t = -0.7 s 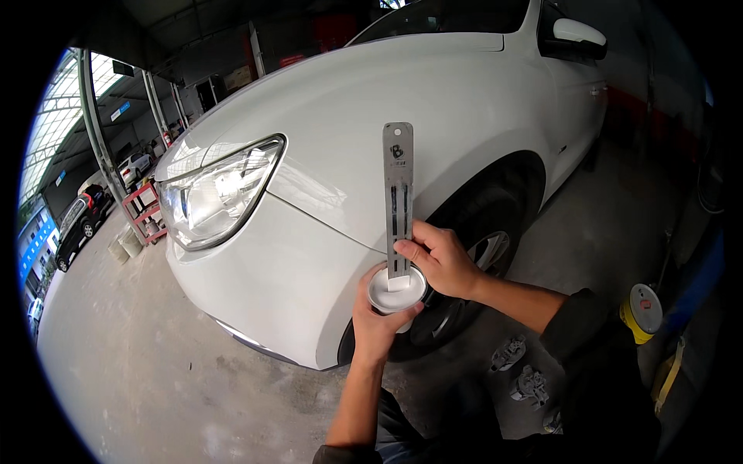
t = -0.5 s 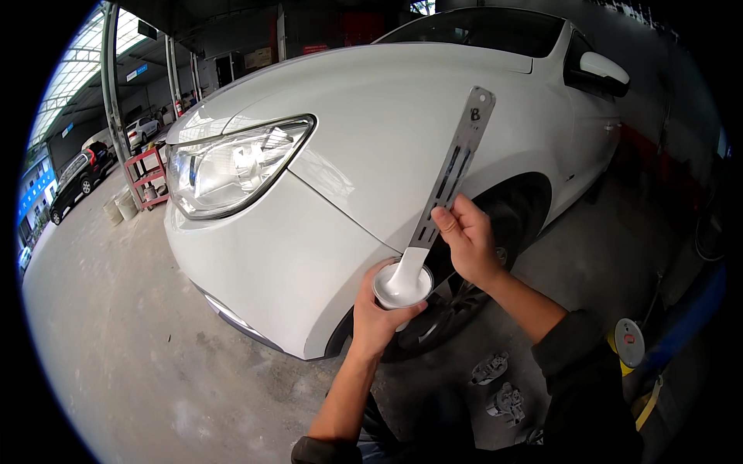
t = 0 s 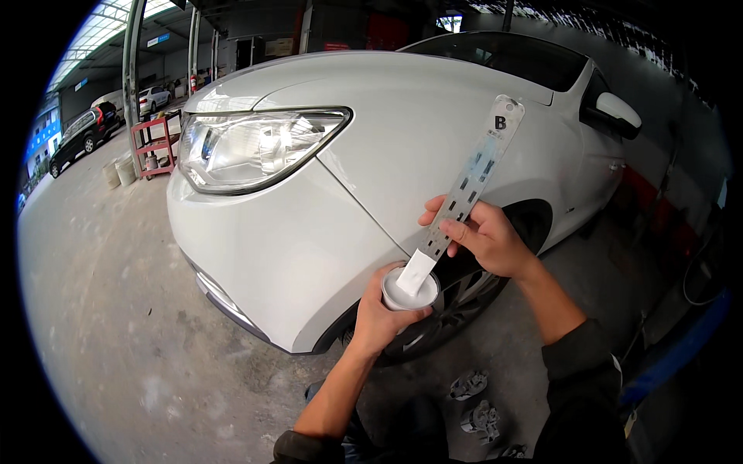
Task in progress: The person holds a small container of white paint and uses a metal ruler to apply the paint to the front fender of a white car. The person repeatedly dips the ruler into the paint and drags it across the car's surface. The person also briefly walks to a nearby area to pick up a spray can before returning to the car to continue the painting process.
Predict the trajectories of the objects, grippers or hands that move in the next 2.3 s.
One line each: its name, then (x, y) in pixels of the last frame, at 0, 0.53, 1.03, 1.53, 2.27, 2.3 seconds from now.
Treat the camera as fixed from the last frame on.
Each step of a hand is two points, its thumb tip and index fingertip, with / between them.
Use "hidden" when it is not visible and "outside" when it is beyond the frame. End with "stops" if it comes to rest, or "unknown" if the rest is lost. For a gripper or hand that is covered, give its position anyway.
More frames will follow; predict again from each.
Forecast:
small can of white paint: (410, 290) (414, 291) (413, 313) (418, 378) (413, 350) (414, 352)
slotted metal ruler: (464, 195) (453, 216) (488, 208) (408, 271) (493, 245) (496, 247)
left hand: (429, 312)/(405, 267) (429, 311)/(405, 267) (422, 342)/(417, 289) (408, 415)/(431, 348) (436, 370)/(406, 327) (437, 369)/(407, 327)
right hand: (442, 225)/(439, 223) (439, 240)/(455, 252) (450, 270)/(447, 268) (417, 335)/(420, 332) (471, 278)/(470, 281) (465, 284)/(465, 287)

